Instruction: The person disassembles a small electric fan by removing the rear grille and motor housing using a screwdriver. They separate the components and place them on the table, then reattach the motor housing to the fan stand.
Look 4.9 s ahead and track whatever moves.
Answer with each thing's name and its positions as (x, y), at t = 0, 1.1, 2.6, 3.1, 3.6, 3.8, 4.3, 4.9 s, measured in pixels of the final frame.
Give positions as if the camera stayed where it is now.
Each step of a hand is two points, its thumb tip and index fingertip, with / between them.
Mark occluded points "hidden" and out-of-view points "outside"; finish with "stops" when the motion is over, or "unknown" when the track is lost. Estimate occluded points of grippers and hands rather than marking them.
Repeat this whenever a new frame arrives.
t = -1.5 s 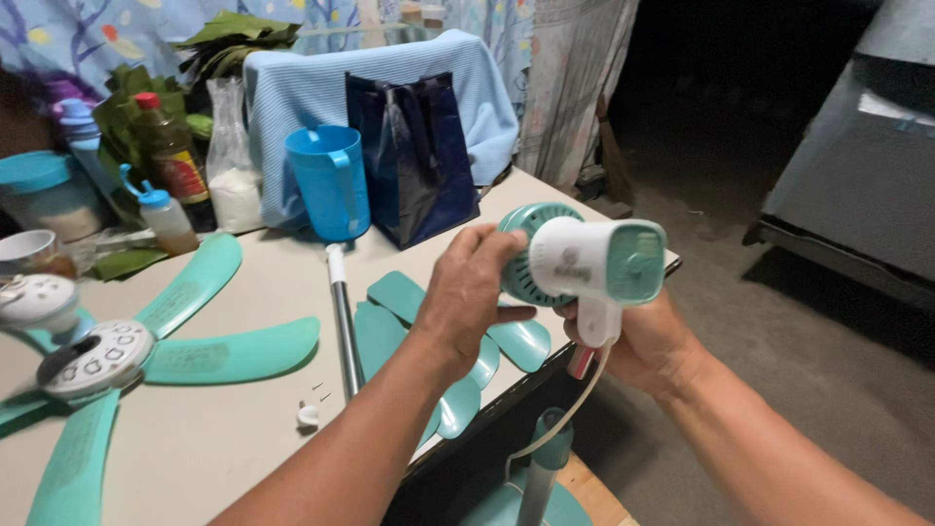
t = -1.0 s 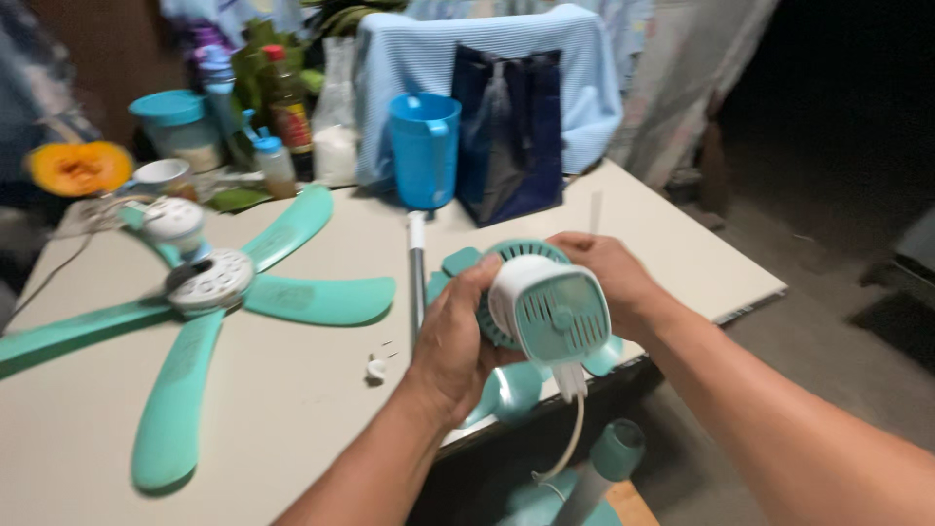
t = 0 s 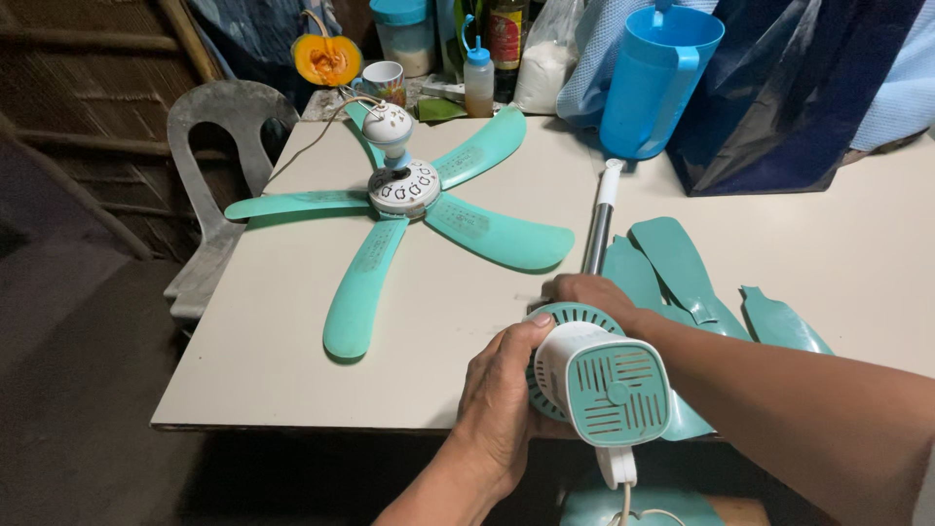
white and teal fan motor housing: (596, 380) (621, 338) outside outside outside outside outside (890, 385)
red-handled screwdriver: hidden (618, 219) outside outside outside outside outside outside
left hand: (536, 317)/(568, 336) (567, 285)/(605, 303) outside outside outside (930, 323)/outside (895, 300)/(907, 346) (838, 296)/(835, 318)
right hand: (553, 325)/(555, 310) (609, 260)/(598, 255) outside outside outside outside outside outside

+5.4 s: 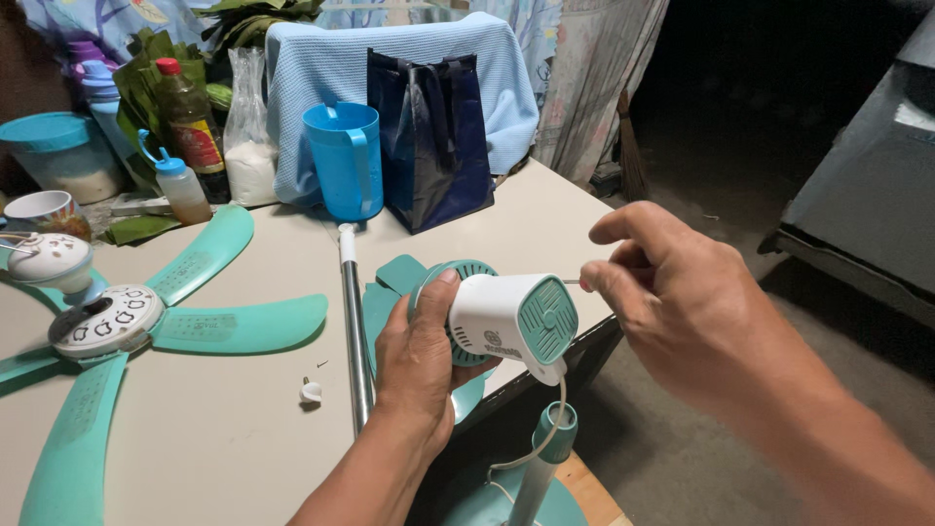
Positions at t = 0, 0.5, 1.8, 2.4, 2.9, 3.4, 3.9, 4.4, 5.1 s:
red-handled screwdriver: (583, 282) (590, 300) (586, 272) (579, 282) (587, 281) (572, 279) (583, 270) (577, 277) (589, 277)
left hand: (446, 270)/(460, 290) (453, 276)/(472, 290) (446, 272)/(457, 285) (442, 273)/(454, 285) (442, 271)/(450, 281) (442, 275)/(447, 283) (453, 267)/(447, 267) (454, 273)/(429, 265) (464, 264)/(445, 256)
right hand: (600, 280)/(602, 267) (597, 312)/(593, 298) (604, 254)/(611, 289) (590, 259)/(603, 300) (575, 264)/(591, 288) (581, 260)/(594, 299) (595, 258)/(603, 270) (588, 253)/(592, 286) (588, 274)/(592, 290)

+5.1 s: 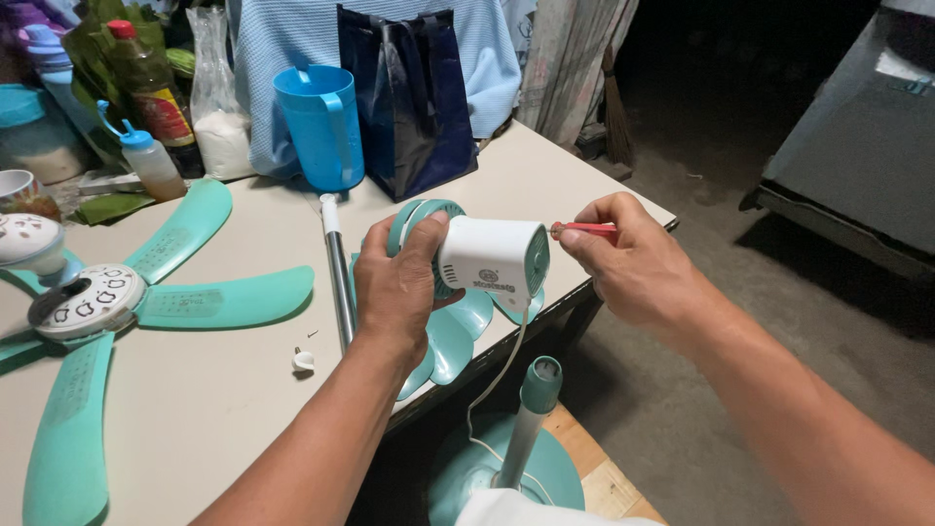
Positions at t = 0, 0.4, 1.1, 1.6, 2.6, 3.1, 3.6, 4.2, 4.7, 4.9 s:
white and teal fan motor housing: (476, 254) (480, 268) (478, 267) (474, 267) (454, 250) (463, 235) (482, 240) (477, 266) (475, 264) (485, 261)
red-handled screwdriver: (570, 229) (569, 239) (565, 245) (582, 222) (619, 189) (550, 243) (548, 255) (544, 273) hidden hidden
left hand: (442, 220)/(423, 215) (448, 235)/(426, 229) (447, 230)/(428, 223) (420, 242)/(439, 241) (422, 227)/(491, 242) (394, 239)/(461, 227) (416, 238)/(502, 234) (408, 237)/(505, 238) (403, 238)/(502, 248) (412, 237)/(496, 242)
right hand: (568, 225)/(573, 242) (571, 233)/(574, 258) (575, 224)/(574, 262) (576, 230)/(581, 225) (586, 206)/(567, 185) (507, 280)/(503, 232) (471, 333)/(501, 185) (479, 355)/(517, 193) (484, 351)/(490, 235) (487, 344)/(483, 248)

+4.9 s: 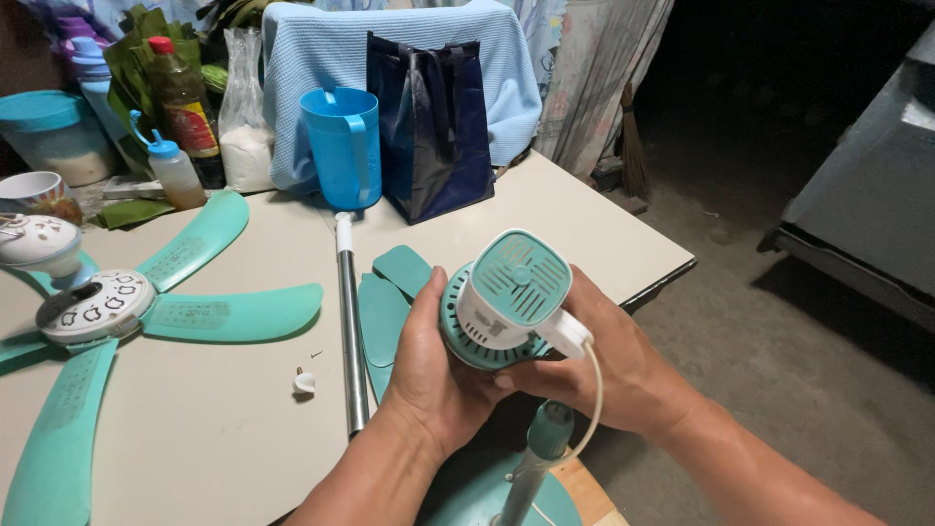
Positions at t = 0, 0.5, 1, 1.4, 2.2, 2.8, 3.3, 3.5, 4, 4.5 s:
white and teal fan motor housing: (505, 297) (486, 285) (515, 282) (515, 270) (530, 362) (501, 356) (491, 352) (486, 355) (499, 373) (509, 312)
red-handled screwdriver: hidden hidden (565, 341) (565, 334) (553, 311) (542, 293) hidden hidden hidden (563, 262)
left hand: (433, 268)/(517, 278) (436, 256)/(479, 254) (466, 265)/(489, 271) (461, 266)/(490, 261) (508, 310)/(559, 320) (463, 291)/(527, 293) (443, 268)/(511, 304) (444, 284)/(502, 304) (451, 325)/(497, 307) (448, 266)/(517, 277)
right hand: (503, 383)/(504, 284) (528, 322)/(520, 282) (559, 267)/(528, 307) (563, 261)/(519, 307) (519, 355)/(517, 299) (469, 328)/(487, 284) (492, 272)/(500, 308) (476, 287)/(486, 299) (451, 347)/(471, 289) (507, 243)/(503, 274)

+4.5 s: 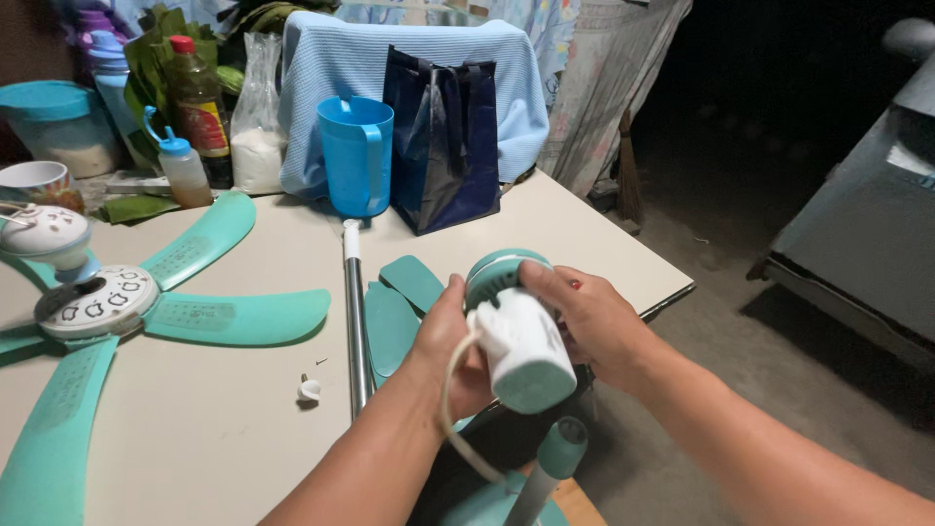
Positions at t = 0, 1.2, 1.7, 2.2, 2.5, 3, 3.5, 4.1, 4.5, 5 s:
white and teal fan motor housing: (517, 330) (547, 278) (555, 268) (549, 267) (549, 265) (558, 265) (553, 268) (568, 263) (569, 269) (568, 262)
red-handled screwdriver: (574, 283) (586, 306) (610, 313) (603, 312) (604, 312) (608, 320) stops
left hand: (456, 282)/(525, 296) (475, 278)/(544, 281) (477, 261)/(562, 269) (476, 265)/(545, 274) (478, 264)/(553, 265) (482, 253)/(550, 271) (477, 251)/(554, 274) (478, 243)/(567, 277) (487, 251)/(568, 281) (485, 244)/(561, 271)
right hand: (521, 263)/(512, 292) (529, 347)/(542, 274) (553, 332)/(564, 252) (557, 314)/(562, 260) (553, 320)/(562, 253) (565, 318)/(567, 269) (549, 334)/(554, 266) (557, 346)/(559, 269) (559, 346)/(563, 276) (562, 341)/(568, 271)

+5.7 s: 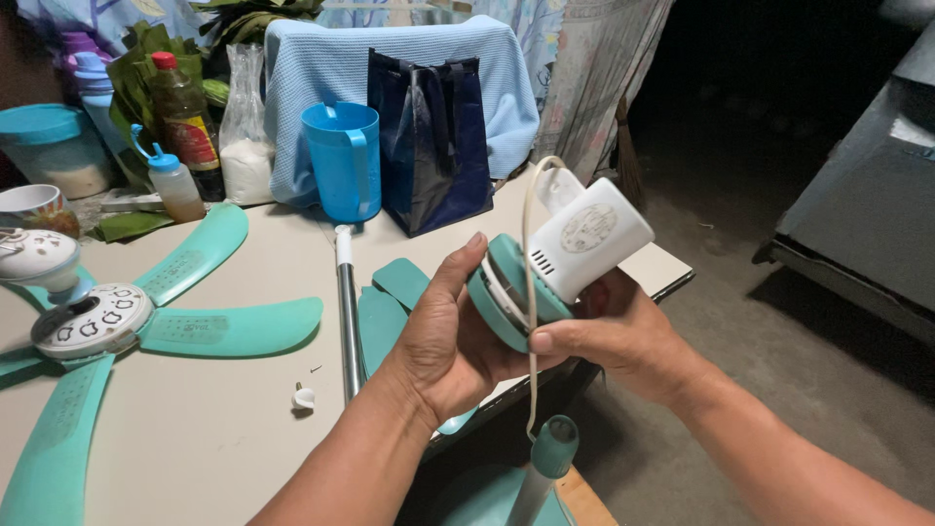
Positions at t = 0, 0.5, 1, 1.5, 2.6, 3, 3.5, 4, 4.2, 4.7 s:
white and teal fan motor housing: (561, 259) (567, 255) (567, 252) (570, 253) (535, 271) (528, 268) (540, 273) (550, 277) (552, 280) (545, 285)
red-handled screwdriver: (593, 297) (603, 297) (604, 296) (606, 297) (604, 306) (712, 192) (631, 139) (587, 181) (581, 188) (588, 214)
left hand: (474, 237)/(539, 271) (469, 237)/(542, 259) (465, 236)/(541, 256) (466, 236)/(543, 258) (469, 265)/(527, 270) (464, 258)/(522, 267) (480, 265)/(529, 274) (491, 261)/(537, 276) (484, 256)/(539, 277) (494, 276)/(509, 274)
right hand: (543, 342)/(547, 259) (547, 328)/(558, 252) (545, 328)/(563, 247) (548, 334)/(562, 252) (556, 331)/(561, 259) (734, 156)/(700, 145) (669, 86)/(656, 77) (599, 144)/(588, 124) (602, 142)/(577, 134) (590, 158)/(583, 177)

